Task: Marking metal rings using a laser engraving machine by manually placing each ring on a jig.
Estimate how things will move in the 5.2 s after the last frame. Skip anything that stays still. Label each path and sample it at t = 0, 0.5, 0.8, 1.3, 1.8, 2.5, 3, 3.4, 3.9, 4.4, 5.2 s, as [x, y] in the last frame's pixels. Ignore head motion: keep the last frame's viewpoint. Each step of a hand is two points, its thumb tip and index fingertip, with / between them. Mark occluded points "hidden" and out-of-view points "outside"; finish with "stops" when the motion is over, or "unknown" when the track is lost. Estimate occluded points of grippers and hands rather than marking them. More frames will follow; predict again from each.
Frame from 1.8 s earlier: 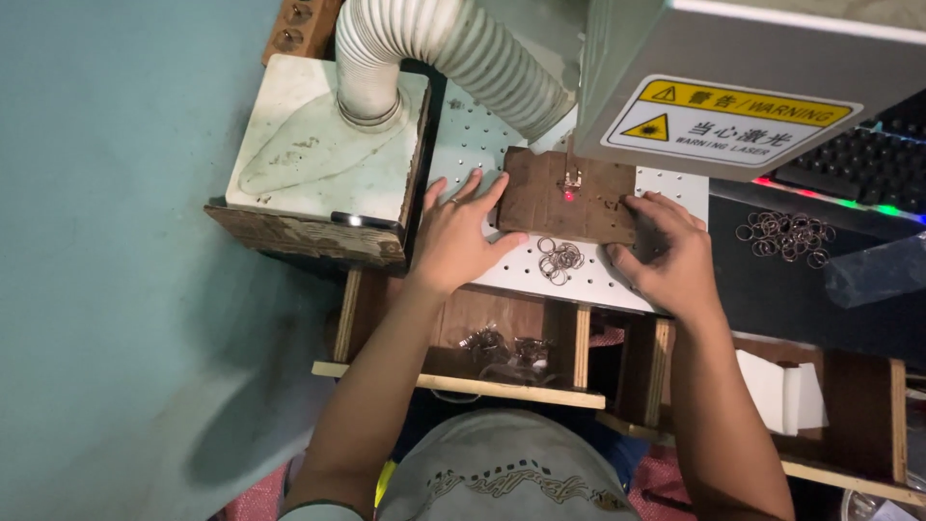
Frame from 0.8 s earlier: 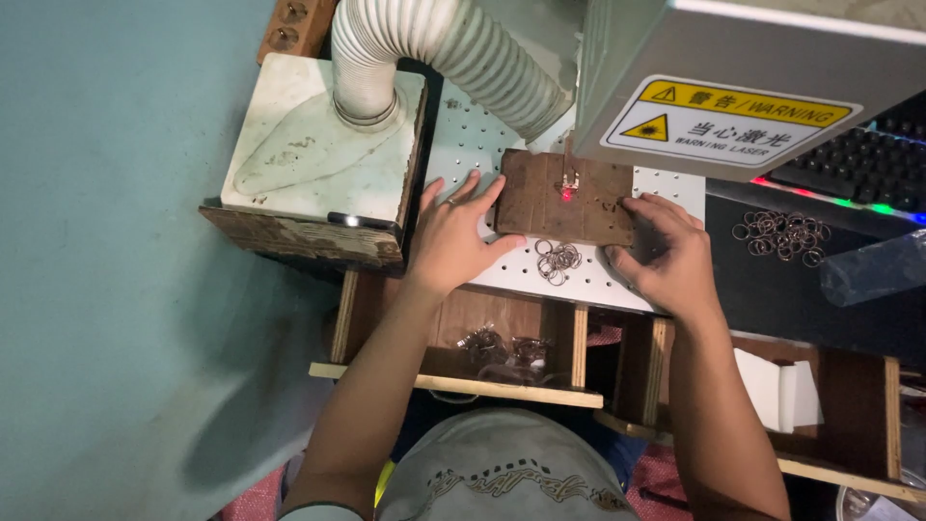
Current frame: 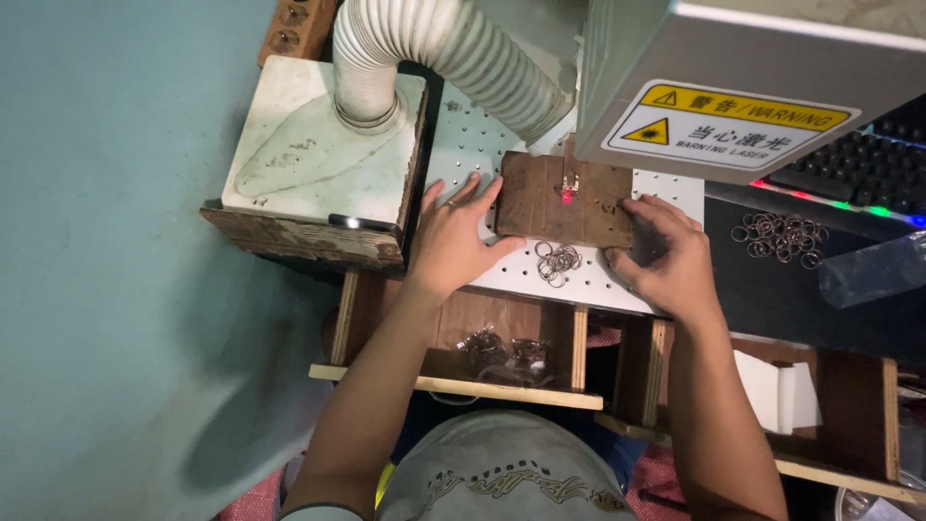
metal ring: [567, 191] [567, 191] [569, 191] [591, 179] stops
metal ring: hidden hidden hidden hidden [575, 260] [576, 196] [569, 195] stops
left hand: [520, 244]/[500, 179] [521, 244]/[497, 177] [519, 244]/[518, 189] [518, 243]/[519, 193] [517, 243]/[518, 193] [516, 241]/[519, 194] [535, 222]/[525, 193] [552, 198]/[555, 185] [559, 195]/[561, 189] [517, 244]/[498, 188] [515, 243]/[499, 189]
right hand: [615, 256]/[629, 205] [660, 246]/[662, 182] [584, 196]/[584, 175] [600, 185]/[596, 180] [581, 257]/[579, 254] [589, 201]/[592, 197] [583, 200]/[576, 193] [585, 197]/[582, 190] [583, 193]/[584, 189] [609, 252]/[620, 204] [608, 254]/[619, 205]

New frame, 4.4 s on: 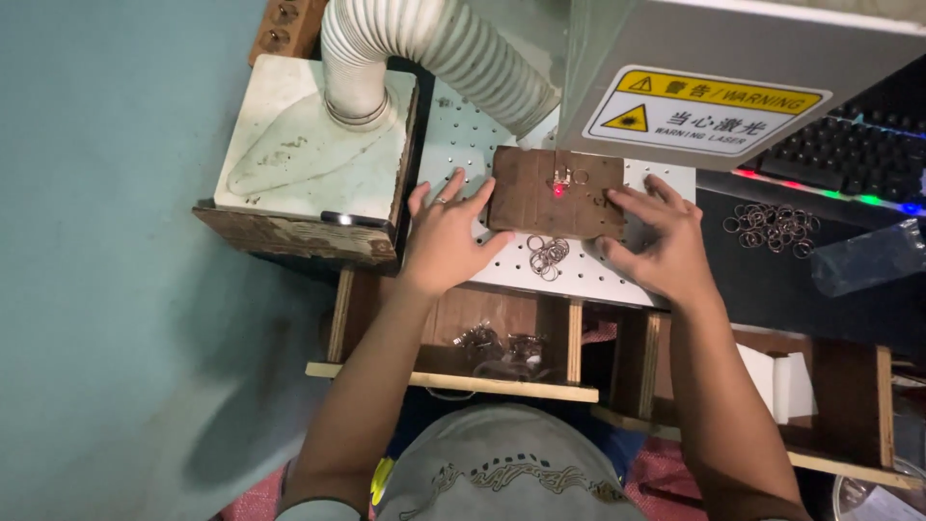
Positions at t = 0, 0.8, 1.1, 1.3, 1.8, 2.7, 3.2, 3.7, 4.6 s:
metal ring: hidden hidden hidden hidden hidden [525, 218] [564, 186] stops
left hand: [508, 238]/[489, 183] [507, 238]/[490, 183] [507, 238]/[488, 182] [508, 240]/[487, 179] [515, 240]/[517, 233] [525, 231]/[531, 225] [537, 197]/[539, 189] [540, 203]/[536, 192] [540, 188]/[540, 183]
right hand: [599, 244]/[610, 196] [598, 246]/[609, 198] [600, 248]/[613, 194] [617, 234]/[626, 186] [568, 189]/[568, 170] [576, 187]/[581, 170] [577, 188]/[577, 181] [564, 191]/[566, 186] [575, 191]/[577, 185]

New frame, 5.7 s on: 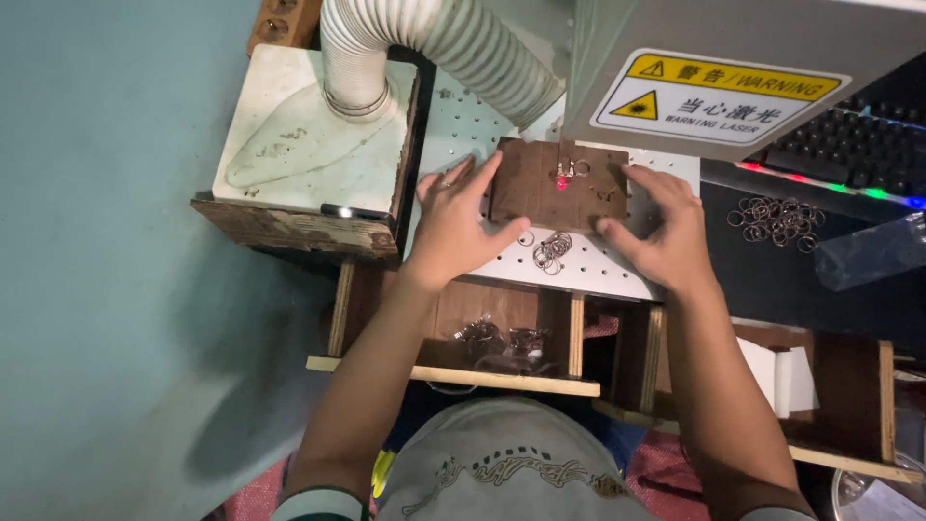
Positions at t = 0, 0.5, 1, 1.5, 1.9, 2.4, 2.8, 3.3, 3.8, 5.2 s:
metal ring: [525, 239] [525, 239] [525, 239] [525, 239] [521, 240] [527, 232] [533, 224] [556, 219] [572, 217] [561, 181]
left hand: [523, 223]/[498, 157] [520, 231]/[495, 167] [518, 232]/[494, 168] [512, 230]/[507, 204] [514, 252]/[514, 252] [509, 253]/[502, 259] [520, 221]/[528, 223] [544, 216]/[551, 225] [566, 218]/[573, 215] [549, 181]/[554, 174]
right hand: [602, 222]/[626, 170] [595, 240]/[614, 180] [595, 239]/[617, 180] [630, 192]/[637, 162] [579, 176]/[579, 172] [627, 166]/[623, 152] [549, 236]/[553, 226] [563, 221]/[561, 230] [574, 223]/[574, 200] [579, 180]/[576, 173]

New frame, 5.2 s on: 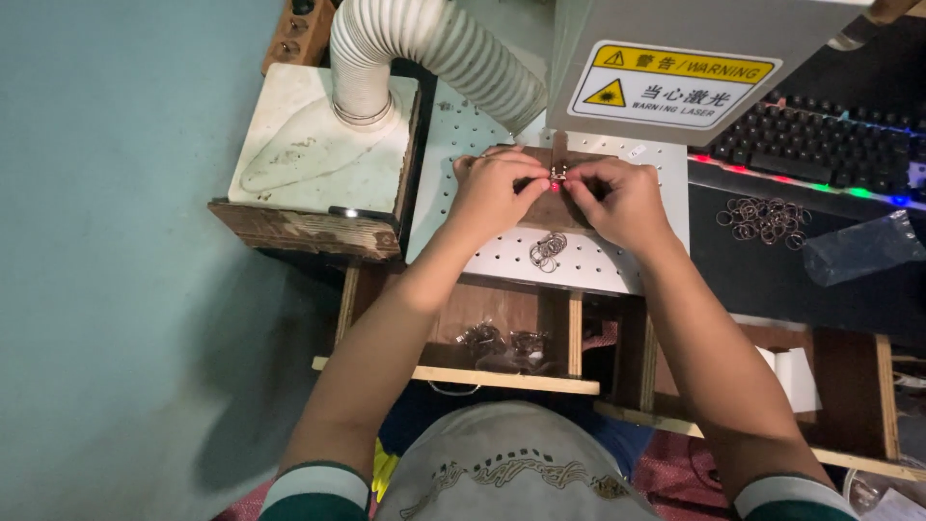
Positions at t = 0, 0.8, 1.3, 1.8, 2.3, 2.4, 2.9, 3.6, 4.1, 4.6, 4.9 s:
metal ring: [575, 173] [575, 173] [575, 173] [575, 173] [575, 173] [575, 173] [575, 173] [575, 166] [577, 151] hidden hidden
metal ring: [556, 182] [556, 180] [556, 180] [556, 180] [556, 180] [556, 180] [556, 180] [573, 161] [577, 149] hidden hidden
metal ring: hidden hidden hidden hidden hidden hidden hidden hidden [550, 256] [540, 226] [548, 228]
left hand: [544, 183]/[549, 177] [518, 232]/[493, 161] [514, 231]/[492, 173] [514, 233]/[492, 173] [514, 234]/[492, 173] [515, 233]/[492, 173] [524, 243]/[481, 158] [558, 278]/[548, 270] [545, 264]/[551, 258] [538, 238]/[540, 220] [541, 238]/[535, 212]
right hand: [572, 181]/[569, 175] [590, 241]/[614, 176] [592, 243]/[605, 187] [592, 243]/[605, 187] [591, 244]/[605, 187] [591, 246]/[607, 186] [628, 199]/[630, 159] [576, 161]/[573, 150] [579, 166]/[578, 152] [579, 188]/[585, 172] [548, 229]/[558, 216]

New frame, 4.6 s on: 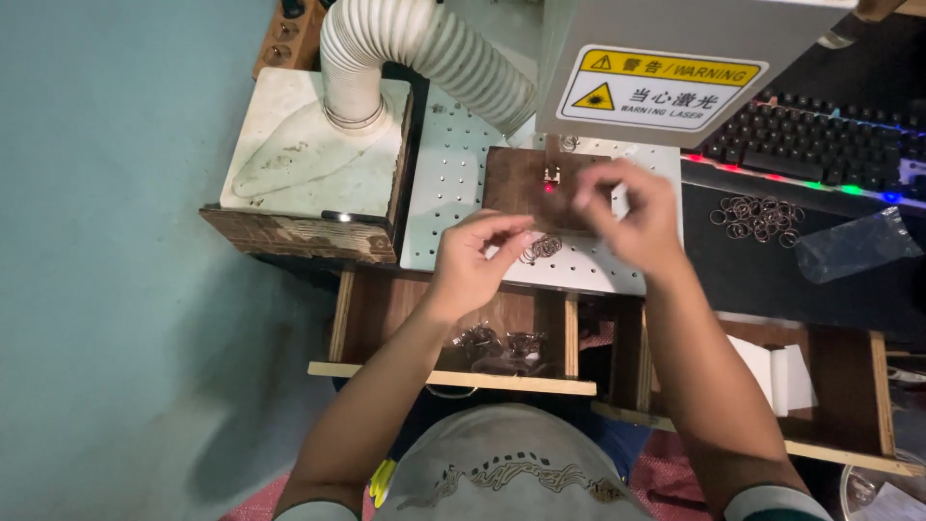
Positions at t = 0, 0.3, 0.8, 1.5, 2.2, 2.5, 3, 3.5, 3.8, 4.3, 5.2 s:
metal ring: [534, 229] [541, 230] [555, 180] [550, 183] [550, 182] [550, 182] [550, 182] [550, 182] [550, 182] [550, 182] [595, 288]
left hand: [532, 240]/[533, 222] [535, 241]/[528, 215] [527, 194]/[526, 185] [537, 189]/[539, 181] [524, 222]/[496, 163] [520, 238]/[491, 164] [518, 238]/[490, 165] [519, 237]/[489, 166] [519, 237]/[488, 165] [519, 237]/[482, 160] [583, 293]/[588, 275]
right hand: [572, 190]/[578, 174] [541, 232]/[551, 219] [565, 183]/[566, 175] [564, 182]/[559, 178] [586, 219]/[600, 170] [584, 225]/[595, 175] [583, 226]/[597, 176] [582, 227]/[596, 177] [583, 227]/[597, 177] [582, 188]/[584, 161] [606, 290]/[660, 264]

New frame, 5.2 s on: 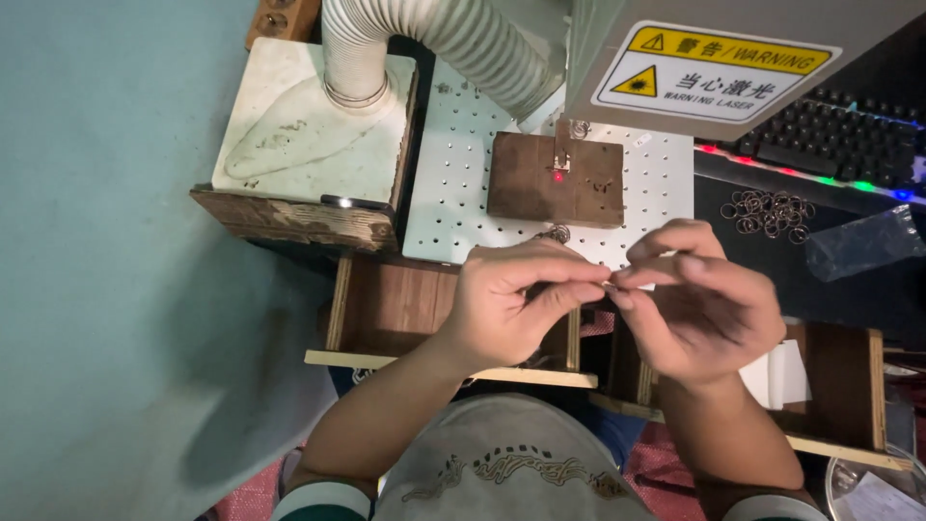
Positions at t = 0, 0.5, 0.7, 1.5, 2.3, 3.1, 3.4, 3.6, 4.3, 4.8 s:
metal ring: [609, 285] [616, 304] [612, 302] [597, 254] hidden hidden hidden hidden hidden hidden
metal ring: hidden hidden hidden hidden [531, 245] [518, 235] [542, 236] [549, 242] [581, 242] [578, 223]
left hand: [599, 291]/[606, 273] [604, 309]/[612, 291] [602, 309]/[610, 291] [574, 270]/[582, 251] [534, 256]/[530, 235] [517, 241]/[514, 233] [528, 237]/[524, 233] [535, 250]/[531, 239] [566, 248]/[567, 237] [568, 225]/[567, 212]
right hand: [622, 288]/[684, 264] [630, 304]/[711, 299] [628, 303]/[709, 293] [597, 253]/[610, 261] [596, 164]/[595, 163] [593, 186]/[596, 180] [550, 252]/[542, 232] [568, 256]/[558, 236] [596, 250]/[594, 241] [579, 226]/[585, 228]

